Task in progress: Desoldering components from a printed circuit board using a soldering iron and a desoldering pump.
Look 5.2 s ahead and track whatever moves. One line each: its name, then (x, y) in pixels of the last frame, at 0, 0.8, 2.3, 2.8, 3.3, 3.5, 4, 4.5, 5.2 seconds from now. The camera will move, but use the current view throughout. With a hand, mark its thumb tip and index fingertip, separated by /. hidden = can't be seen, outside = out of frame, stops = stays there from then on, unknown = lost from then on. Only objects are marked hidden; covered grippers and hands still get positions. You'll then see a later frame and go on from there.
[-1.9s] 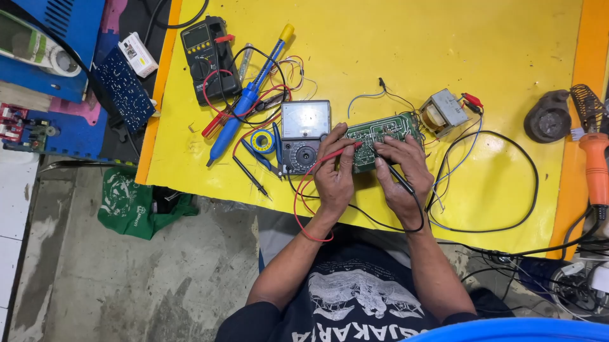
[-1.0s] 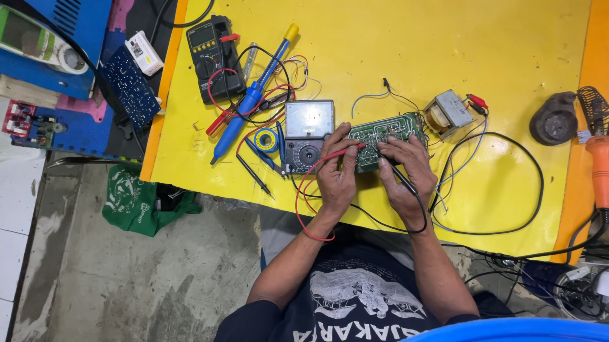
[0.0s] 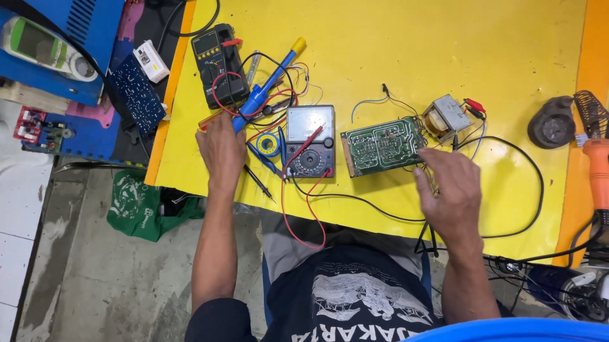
blue and yellow desoldering pump: (257, 97) (236, 94) (171, 152) (371, 222) (394, 210) (344, 178) (250, 138) (249, 134) (287, 138)
orange soldering iron: (599, 155) (599, 155) (599, 155) (599, 155) (599, 155) (599, 155) outside (522, 162) (438, 169)
left hand: (242, 134)/(231, 117) (223, 104)/(209, 100) (178, 201)/(145, 184) (330, 236)/(328, 224) (353, 216)/(342, 207) (328, 207)/(323, 177) (265, 160)/(280, 123) (232, 150)/(260, 104) (299, 161)/(306, 115)
right hand: (418, 168)/(418, 153) (418, 159)/(418, 149) (401, 177)/(398, 166) (494, 184)/(423, 158) (505, 195)/(489, 162) (556, 197)/(538, 189) outside (523, 184)/(541, 173) (437, 167)/(439, 162)

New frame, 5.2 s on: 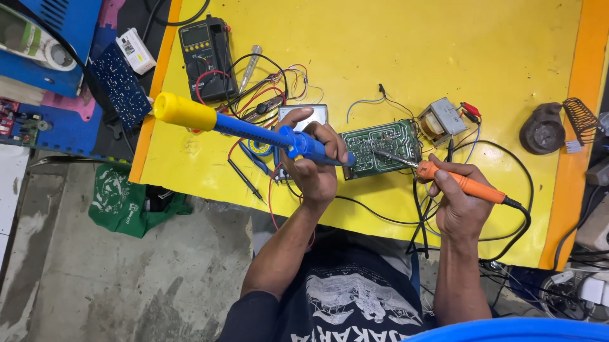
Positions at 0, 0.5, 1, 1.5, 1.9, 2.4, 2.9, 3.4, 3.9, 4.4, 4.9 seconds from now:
blue and yellow desoldering pump: (291, 143) (293, 143) (295, 142) (294, 138) (289, 137) (290, 138) (288, 139) (287, 138) (286, 137) (290, 125) (301, 117)
orange soldering iron: (440, 175) (435, 172) (434, 169) (437, 163) (438, 166) (434, 163) stops
left hand: (302, 166)/(309, 116) (307, 166)/(312, 118) (307, 164)/(312, 117) (305, 162)/(314, 116) (299, 158)/(308, 114) (301, 159)/(310, 115) (299, 161)/(308, 116) (297, 161)/(306, 116) (297, 160)/(305, 116) (300, 143)/(305, 99) (313, 136)/(318, 94)
right hand: (438, 172)/(441, 167) (435, 169)/(437, 165) (435, 165)/(435, 161) (443, 154)/(442, 160) (436, 177)/(444, 158) (441, 154)/(441, 159) stops

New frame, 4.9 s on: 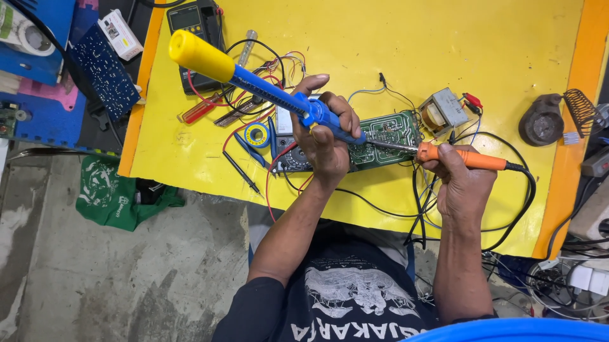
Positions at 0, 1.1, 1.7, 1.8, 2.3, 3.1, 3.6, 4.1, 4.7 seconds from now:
blue and yellow desoldering pump: (305, 109) (359, 207) (327, 155) (317, 127) (336, 122) (267, 118) (284, 122) stops
orange soldering iron: (440, 155) (470, 171) (473, 126) (440, 130) (423, 146) (437, 169) (439, 164) (437, 164) (435, 167)
left hand: (320, 131)/(323, 85) (331, 209)/(342, 198) (313, 176)/(318, 152) (321, 145)/(314, 134) (354, 141)/(347, 124) (260, 134)/(280, 92) (289, 140)/(297, 96) (282, 146)/(293, 98) (284, 146)/(293, 97)
right hand: (443, 144)/(438, 153) (487, 192)/(482, 167) (467, 147)/(484, 119) (422, 144)/(439, 124) (396, 160)/(421, 142) (443, 161)/(435, 157) (445, 155)/(436, 152) (438, 162)/(435, 156) (436, 170)/(434, 160)

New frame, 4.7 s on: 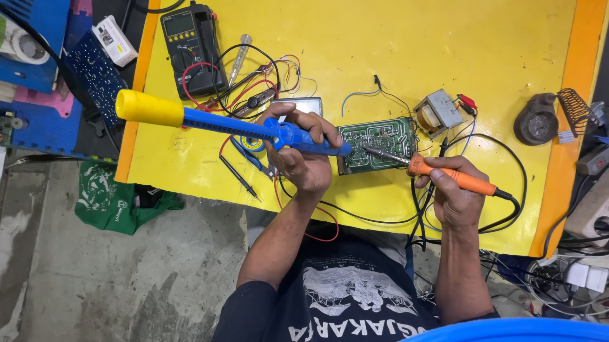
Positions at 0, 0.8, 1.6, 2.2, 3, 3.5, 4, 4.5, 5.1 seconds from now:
blue and yellow desoldering pump: (276, 133) (287, 118) (244, 105) (338, 129) (338, 122) (337, 124) (333, 126) (346, 138) (335, 131)
orange soldering iron: (430, 170) (430, 172) (445, 183) (460, 190) (444, 177) (412, 148) (420, 162) (430, 182) (576, 202)
left hand: (278, 155)/(286, 106) (291, 137)/(300, 95) (279, 105)/(253, 78) (360, 140)/(330, 119) (358, 147)/(337, 122) (364, 148)/(333, 124) (356, 144)/(335, 122) (361, 160)/(352, 136) (353, 143)/(343, 134)
right hand: (432, 173)/(430, 163) (430, 175)/(428, 165) (442, 189)/(443, 174) (458, 193)/(464, 184) (420, 184)/(433, 170) (384, 165)/(401, 139) (391, 178)/(409, 156) (419, 189)/(424, 179) (588, 209)/(583, 197)

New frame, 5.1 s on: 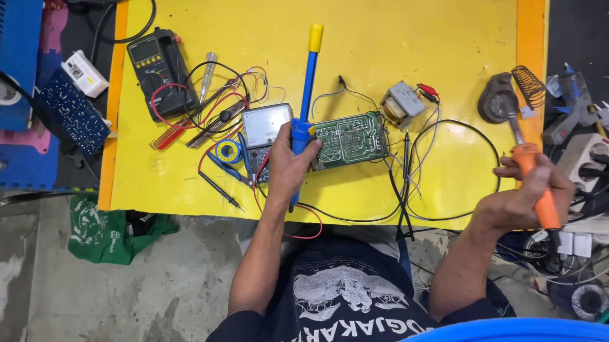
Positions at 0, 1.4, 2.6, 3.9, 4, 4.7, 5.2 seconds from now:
blue and yellow desoldering pump: (302, 129) (308, 137) (312, 140) (301, 130) stops
orange soldering iron: (529, 164) (529, 122) (529, 122) (529, 122) (529, 122) (529, 122) (552, 156)
green circuit board: (348, 141) (345, 147) (348, 148) (334, 144) (334, 144) (341, 142) (345, 141)
left hand: (320, 138)/(310, 131) (324, 152)/(310, 132) (328, 156)/(313, 134) (317, 143)/(305, 125) stops
right hand: (544, 170)/(540, 160) (350, 144)/(352, 139) (344, 146)/(349, 143) (331, 138)/(333, 137) (332, 138)/(334, 138) (526, 142)/(524, 133) (570, 160)/(553, 166)

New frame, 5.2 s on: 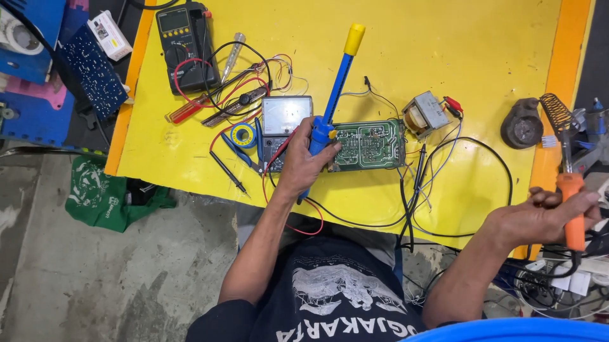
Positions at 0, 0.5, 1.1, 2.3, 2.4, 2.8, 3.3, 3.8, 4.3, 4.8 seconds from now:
orange soldering iron: (572, 193) (403, 198) (391, 197) (392, 198) (392, 198) (392, 198) (423, 188) (470, 174) (592, 192) (566, 161)
right hand: (590, 199)/(570, 203) (389, 205)/(395, 200) (384, 202)/(381, 201) (383, 203)/(381, 200) (383, 203)/(381, 201) (383, 201)/(382, 201) (411, 193)/(421, 185) (469, 176)/(482, 165) outside/(601, 197) (548, 161)/(528, 159)

